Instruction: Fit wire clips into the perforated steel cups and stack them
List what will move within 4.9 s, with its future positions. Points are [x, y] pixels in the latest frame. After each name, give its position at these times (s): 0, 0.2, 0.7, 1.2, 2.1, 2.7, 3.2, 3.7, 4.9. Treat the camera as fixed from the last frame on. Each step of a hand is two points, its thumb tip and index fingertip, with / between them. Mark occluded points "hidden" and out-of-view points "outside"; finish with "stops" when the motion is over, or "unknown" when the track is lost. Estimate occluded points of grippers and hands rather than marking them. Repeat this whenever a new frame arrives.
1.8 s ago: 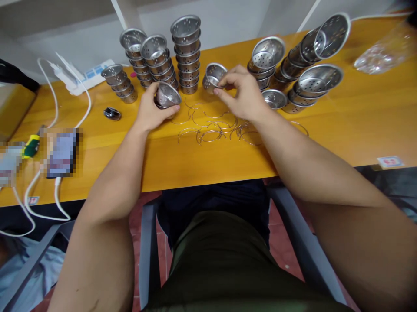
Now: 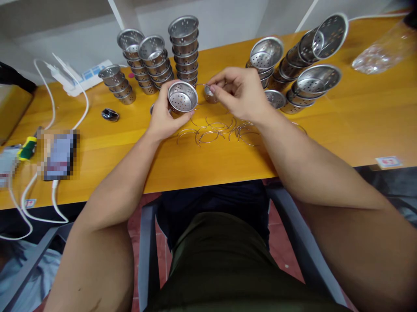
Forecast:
perforated steel cup: [182, 99] [187, 102] [186, 100] [187, 105] [193, 107] [190, 108] [189, 110] [186, 104] [317, 47]
curved wire clip: [205, 88] [201, 88] [201, 91] [203, 90] [202, 97] [195, 110] [192, 113] [192, 103] hidden
left hand: [193, 117]/[181, 83] [198, 120]/[188, 87] [192, 120]/[186, 85] [195, 125]/[186, 91] [200, 126]/[195, 94] [199, 126]/[198, 101] [200, 130]/[196, 98] [199, 121]/[188, 88] [194, 110]/[179, 80]
right hand: [200, 92]/[201, 91] [195, 92]/[198, 92] [197, 99]/[198, 96] [200, 99]/[196, 92] [195, 103]/[193, 95] [194, 113]/[200, 110] [191, 118]/[199, 112] [196, 109]/[191, 105] [280, 79]/[303, 31]

